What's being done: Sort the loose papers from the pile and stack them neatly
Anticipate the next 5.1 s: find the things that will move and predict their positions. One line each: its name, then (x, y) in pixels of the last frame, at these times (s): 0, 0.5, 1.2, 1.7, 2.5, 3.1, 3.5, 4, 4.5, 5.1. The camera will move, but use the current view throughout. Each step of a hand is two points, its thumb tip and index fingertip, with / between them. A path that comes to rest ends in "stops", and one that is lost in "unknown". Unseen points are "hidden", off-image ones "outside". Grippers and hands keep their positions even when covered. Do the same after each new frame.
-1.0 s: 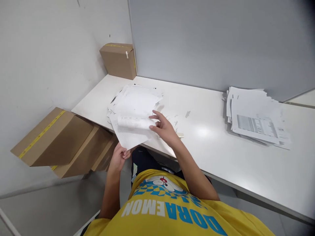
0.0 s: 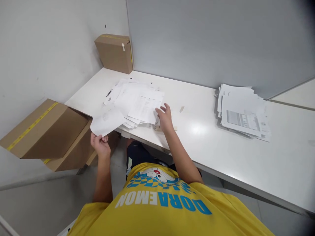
cream stapler: (159, 128) (159, 128) (159, 128) (159, 128) (159, 128) (159, 128) (159, 128) (180, 128) (194, 128) (209, 131)
small printed paper form: (107, 121) (109, 110) (107, 100) (113, 108) (130, 126) (139, 138) (148, 138) (151, 140) (148, 139) (167, 139)
white printed paper sheet: (145, 105) (146, 93) (170, 82) (141, 94) hidden hidden hidden hidden hidden hidden
left hand: (103, 136)/(100, 136) (107, 121)/(105, 121) (105, 113)/(102, 109) (107, 126)/(103, 127) (126, 133)/(125, 130) (124, 135)/(123, 131) (130, 132)/(135, 130) (142, 138)/(140, 137) (148, 129)/(146, 125) (172, 127)/(173, 122)
right hand: (157, 107)/(164, 101) (155, 93)/(158, 90) (182, 81)/(184, 79) (153, 103)/(152, 99) (141, 125)/(141, 120) (155, 132)/(159, 137) (165, 133)/(163, 128) (173, 127)/(170, 123) (193, 132)/(189, 126) (210, 133)/(204, 124)

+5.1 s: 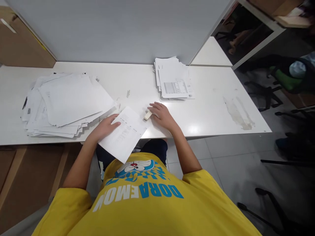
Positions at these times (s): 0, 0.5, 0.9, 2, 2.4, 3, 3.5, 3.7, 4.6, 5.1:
cream stapler: (148, 115) (146, 116) (139, 108) (139, 107) (141, 108) (136, 106) (138, 102) (140, 106) stops
small printed paper form: (124, 134) (126, 134) (126, 135) (120, 78) (175, 65) (172, 79) stops
bunch of blank white sheets: (73, 98) (73, 98) (73, 98) (73, 98) (73, 98) (77, 94) (69, 108) (72, 110) (86, 113) (92, 120)
left hand: (121, 123)/(122, 116) (123, 122)/(127, 114) (125, 121)/(129, 114) (106, 69)/(103, 63) (162, 62)/(158, 61) (107, 106)/(103, 85) (86, 132)/(89, 119) (93, 131)/(92, 120) (67, 128)/(63, 121) (78, 128)/(75, 119)
right hand: (154, 114)/(147, 108) (145, 107)/(144, 108) (139, 100)/(139, 103) (141, 97)/(140, 97) (147, 98)/(144, 97) (142, 95)/(140, 95) (145, 96)/(141, 96) (124, 107)/(121, 107) (98, 113)/(101, 109) (99, 115)/(103, 114)

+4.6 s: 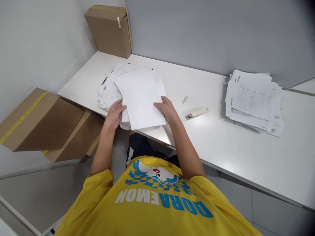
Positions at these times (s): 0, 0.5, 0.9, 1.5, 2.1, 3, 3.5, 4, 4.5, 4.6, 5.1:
bunch of blank white sheets: (142, 99) (146, 107) (147, 104) (189, 123) (205, 173) (195, 160) (222, 139) (217, 142) (220, 149) (215, 149) (268, 166)
left hand: (127, 106)/(124, 99) (136, 110)/(134, 101) (138, 108)/(134, 97) (163, 108)/(156, 91) (156, 101)/(176, 89) (169, 134)/(173, 120) (184, 138)/(182, 130) (187, 133)/(187, 119) (200, 131)/(197, 120) (207, 130)/(209, 116) (192, 113)/(198, 111)
right hand: (154, 103)/(157, 100) (156, 105)/(158, 105) (157, 103)/(160, 100) (196, 119)/(193, 112) (201, 150)/(193, 137) (200, 140)/(195, 131) (238, 128)/(228, 119) (210, 142)/(204, 129) (218, 155)/(206, 138) (203, 157)/(199, 143) (229, 165)/(234, 159)

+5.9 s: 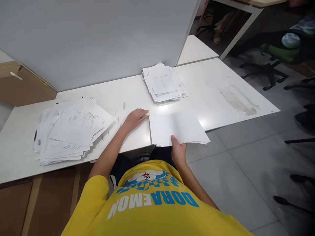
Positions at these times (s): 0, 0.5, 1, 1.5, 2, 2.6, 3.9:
cream stapler: (146, 115) (147, 116) (148, 117) (147, 117) (146, 116) (142, 120) (142, 120)
bunch of blank white sheets: (177, 129) (176, 125) (173, 125) (181, 102) (163, 82) (162, 87) (162, 86)
bunch of sheets with handwriting: (77, 123) (77, 123) (77, 123) (77, 123) (77, 123) (77, 123) (96, 140)
left hand: (147, 116)/(149, 112) (148, 118)/(150, 114) (148, 117)/(151, 115) (147, 117)/(149, 115) (147, 117)/(149, 114) (131, 118)/(133, 109) (65, 157)/(64, 147)
right hand: (173, 136)/(175, 131) (169, 133)/(172, 129) (167, 132)/(170, 128) (181, 110)/(183, 104) (169, 87)/(171, 80) (176, 102)/(175, 97) (104, 146)/(102, 142)

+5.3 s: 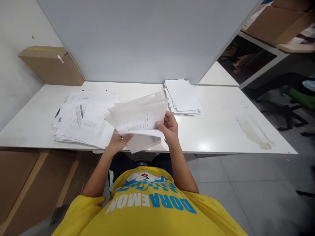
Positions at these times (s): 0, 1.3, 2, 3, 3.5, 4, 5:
bunch of sheets with handwriting: (140, 121) (147, 124) (166, 130) (187, 128) (182, 129) (180, 131) (178, 129)
right hand: (158, 122)/(159, 111) (158, 130)/(157, 124) (167, 139)/(166, 133) (175, 134)/(176, 129) (173, 135)/(173, 132) (173, 138)/(174, 134) (170, 136)/(171, 132)

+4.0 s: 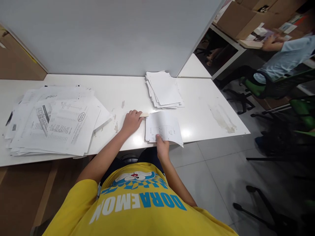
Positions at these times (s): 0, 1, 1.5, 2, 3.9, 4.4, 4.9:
bunch of sheets with handwriting: (163, 127) (161, 126) (187, 114) hidden (162, 93) stops
printed sheet with oval stamp: (70, 126) (70, 126) (70, 126) (70, 126) (73, 136) (71, 138) (71, 141)
right hand: (157, 134)/(158, 130) (154, 134)/(155, 129) (190, 125)/(191, 122) unknown

